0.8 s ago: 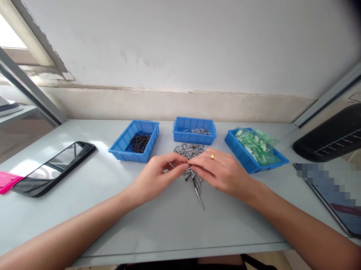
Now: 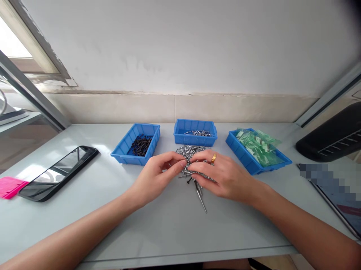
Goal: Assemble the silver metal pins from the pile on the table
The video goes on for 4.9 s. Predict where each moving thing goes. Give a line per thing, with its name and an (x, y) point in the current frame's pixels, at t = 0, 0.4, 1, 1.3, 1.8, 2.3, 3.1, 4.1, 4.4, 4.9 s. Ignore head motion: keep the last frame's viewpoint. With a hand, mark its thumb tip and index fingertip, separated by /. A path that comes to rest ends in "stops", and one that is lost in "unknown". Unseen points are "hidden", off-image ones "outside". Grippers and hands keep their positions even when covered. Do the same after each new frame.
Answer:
black screw: (190, 180) (190, 180) (190, 180) (190, 180) hidden hidden (189, 172) hidden hidden (190, 174)
left hand: (186, 164)/(187, 168) (187, 166)/(188, 170) (176, 157)/(176, 159) (141, 133)/(141, 133) (190, 188)/(188, 187) (185, 178)/(187, 179) (185, 175)/(187, 174) (182, 180)/(184, 181) (182, 171)/(184, 170) (185, 176)/(186, 174)
right hand: (197, 176)/(191, 172) (199, 176)/(193, 175) (201, 172)/(190, 168) (199, 175)/(193, 177) (197, 172)/(194, 174) (196, 174)/(195, 175) (197, 173)/(195, 174) (196, 182)/(194, 181) (196, 184)/(198, 184) (195, 197)/(207, 196)

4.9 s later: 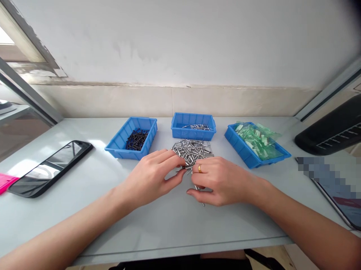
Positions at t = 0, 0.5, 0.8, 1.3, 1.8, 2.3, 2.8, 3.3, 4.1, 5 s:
black screw: (187, 168) (188, 168) (189, 169) (188, 168) (187, 167) (189, 169) (190, 173) (192, 176) hidden hidden
left hand: (182, 171)/(184, 168) (182, 171)/(186, 167) (181, 171)/(184, 169) (179, 167)/(181, 167) (183, 169)/(183, 168) (181, 168)/(188, 166) (184, 170)/(189, 161) (185, 175)/(189, 178) (138, 131)/(137, 128) (188, 198)/(186, 201)
right hand: (192, 192)/(204, 190) (192, 193)/(205, 191) (192, 193)/(204, 191) (191, 188)/(203, 188) (192, 185)/(202, 185) (193, 180)/(195, 181) (196, 172)/(187, 169) (200, 179)/(197, 179) (203, 199)/(218, 199) (204, 192)/(214, 201)

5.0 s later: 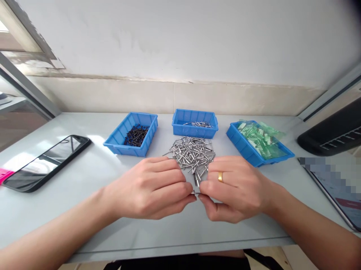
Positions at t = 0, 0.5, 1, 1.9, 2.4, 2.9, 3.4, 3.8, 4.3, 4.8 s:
long silver rivet pin: (196, 194) (194, 187) (199, 184) (200, 173) (195, 163) (194, 167) (195, 167) (195, 167) (196, 160) hidden
left hand: (188, 196)/(186, 199) (189, 189)/(193, 189) (190, 185)/(197, 185) (186, 181)/(201, 175) (180, 164)/(190, 165) (179, 173)/(192, 176) (177, 172)/(191, 175) (178, 170)/(191, 173) (178, 165)/(185, 166) (139, 130)/(133, 130)
right hand: (204, 191)/(215, 200) (205, 183)/(207, 188) (198, 179)/(209, 188) (198, 177)/(198, 169) (206, 170)/(204, 169) (206, 168)/(204, 168) (210, 168)/(205, 167) (210, 170)/(206, 170) (215, 170)/(209, 168) (205, 165)/(201, 161)

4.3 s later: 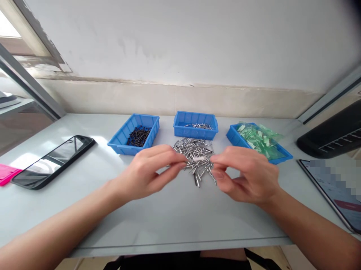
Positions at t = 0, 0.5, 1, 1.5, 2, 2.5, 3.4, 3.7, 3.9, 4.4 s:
left hand: (180, 164)/(187, 165) (142, 131)/(137, 131) (170, 158)/(169, 159) (130, 129)/(132, 128) (138, 127)/(135, 131) (143, 126)/(140, 127) (181, 164)/(180, 164) (183, 171)/(182, 171) (180, 165)/(179, 169) (187, 159)/(185, 160)
right hand: (215, 169)/(209, 167) (205, 165)/(202, 161) (204, 163)/(201, 164) (205, 165)/(200, 168) (206, 164)/(202, 169) (207, 166)/(201, 168) (197, 178)/(203, 175) (197, 175)/(202, 175) (200, 171)/(201, 171) (199, 160)/(198, 163)

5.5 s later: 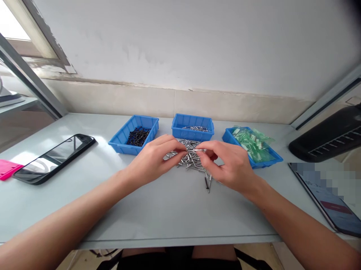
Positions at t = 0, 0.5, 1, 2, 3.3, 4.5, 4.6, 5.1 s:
silver rivet pin: (197, 150) (193, 159) (193, 159) (194, 159) (183, 146) (193, 157) stops
left hand: (183, 154)/(185, 154) (187, 162)/(192, 162) (182, 153)/(182, 156) (188, 164)/(187, 165) (185, 150)/(185, 152) (187, 160)/(189, 160) stops
right hand: (201, 155)/(197, 153) (192, 165)/(198, 171) (196, 159)/(195, 160) (196, 162)/(194, 164) (200, 156)/(197, 157) (199, 162)/(193, 160) stops

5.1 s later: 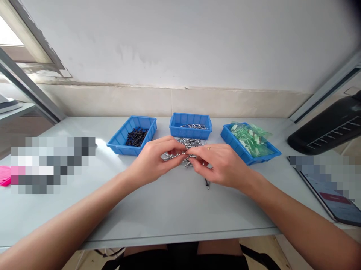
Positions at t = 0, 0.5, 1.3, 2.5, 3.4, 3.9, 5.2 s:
silver rivet pin: (188, 155) (188, 153) (188, 150) (188, 153) (187, 140) hidden hidden
left hand: (184, 156)/(185, 157) (183, 157)/(185, 157) (184, 153)/(184, 152) (185, 158)/(189, 154) (179, 145)/(180, 145) (179, 146)/(182, 140) (178, 164)/(180, 163)
right hand: (194, 160)/(189, 158) (194, 164)/(182, 158) (195, 155)/(192, 154) (195, 157)/(190, 155) (197, 157)/(193, 152) (198, 153)/(204, 159) (192, 167)/(192, 170)

